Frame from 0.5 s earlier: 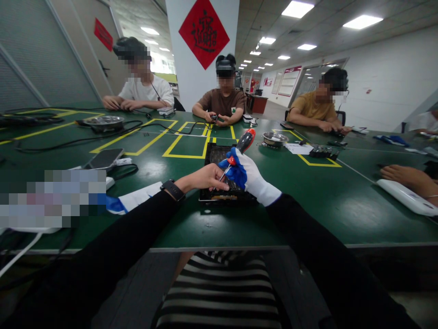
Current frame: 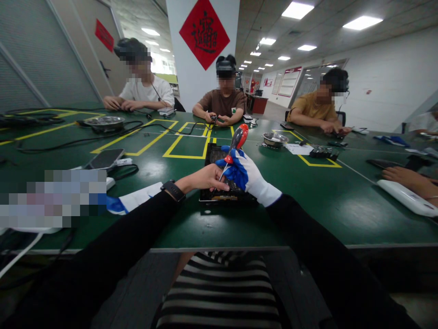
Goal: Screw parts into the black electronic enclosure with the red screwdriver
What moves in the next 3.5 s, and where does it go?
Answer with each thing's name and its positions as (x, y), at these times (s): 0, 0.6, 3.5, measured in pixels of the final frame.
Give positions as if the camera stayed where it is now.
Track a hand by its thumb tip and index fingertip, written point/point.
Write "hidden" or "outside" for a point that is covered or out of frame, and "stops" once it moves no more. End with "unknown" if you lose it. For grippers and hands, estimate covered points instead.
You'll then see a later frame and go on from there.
red and black screwdriver: (233, 152) (253, 152) (256, 177)
left hand: (229, 190)/(217, 189) (214, 159)/(204, 164) (197, 139)/(186, 148)
right hand: (232, 152)/(225, 147) (249, 145)/(242, 147) unknown

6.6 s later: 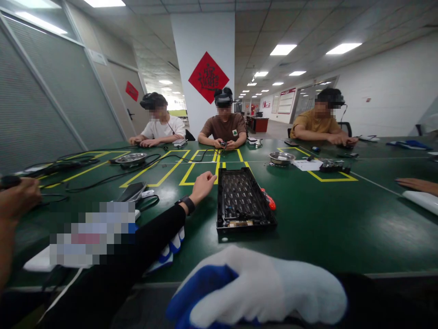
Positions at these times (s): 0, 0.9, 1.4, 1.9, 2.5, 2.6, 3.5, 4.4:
left hand: (215, 175)/(211, 182) (223, 185)/(220, 187) (231, 187)/(231, 188) (235, 192)/(235, 193) (238, 189)/(237, 191) (237, 191)/(237, 193) (237, 188)/(235, 196) (237, 187)/(237, 191)
right hand: (203, 304)/(178, 294) (236, 190)/(237, 186) (237, 187)/(236, 185) (238, 190)/(236, 186) (243, 187)/(240, 183) (242, 189)/(239, 186) (240, 191)/(237, 183) (241, 189)/(237, 183)

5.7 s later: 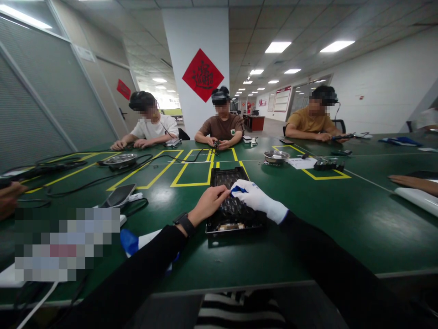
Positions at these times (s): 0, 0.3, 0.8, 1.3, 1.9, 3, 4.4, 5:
right hand: (234, 193)/(234, 195) (240, 210)/(239, 210) (241, 218)/(241, 217) (240, 217)/(240, 217) (238, 218)/(241, 216) (238, 217)/(244, 214) (261, 191)/(256, 192) (270, 186)/(265, 188)

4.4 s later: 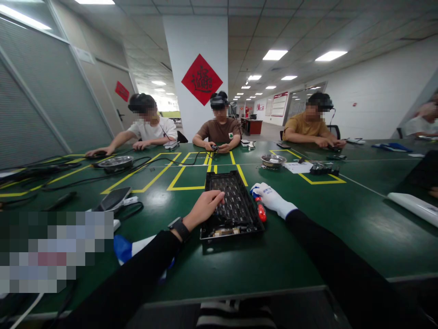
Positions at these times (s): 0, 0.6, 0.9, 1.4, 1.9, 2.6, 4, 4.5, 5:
red and black screwdriver: (260, 208) (266, 203) (265, 201) (273, 183) (244, 178) (239, 179) hidden (239, 180) (243, 180)
left hand: (224, 193)/(223, 204) (224, 193)/(223, 204) (224, 194)/(223, 204) (225, 195)/(221, 204) (237, 204)/(235, 211) (237, 210)/(236, 216) stops
right hand: (258, 195)/(253, 196) (268, 190)/(262, 192) (266, 192)/(253, 187) (263, 181)/(265, 181) (245, 172)/(231, 178) (241, 179)/(234, 180) unknown

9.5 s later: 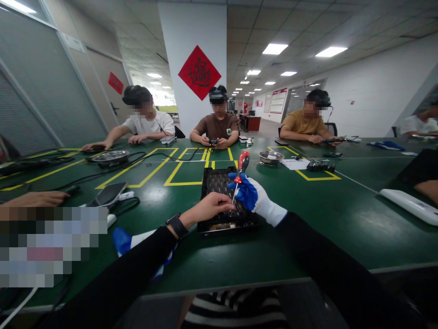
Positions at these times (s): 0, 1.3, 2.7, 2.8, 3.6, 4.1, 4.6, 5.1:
red and black screwdriver: (240, 175) (240, 178) (251, 194) (251, 194) hidden hidden hidden hidden
left hand: (235, 208)/(234, 211) (236, 211)/(233, 213) (204, 192)/(207, 179) (204, 192)/(207, 179) (202, 191)/(204, 177) (202, 190)/(199, 173) (204, 191)/(199, 171) (216, 188)/(219, 179)
right hand: (242, 176)/(233, 176) (240, 178)/(234, 179) (254, 185)/(246, 181) (252, 179)/(245, 173) (216, 178)/(220, 178) (222, 177)/(225, 177) (225, 184)/(223, 182) (224, 184)/(221, 178)

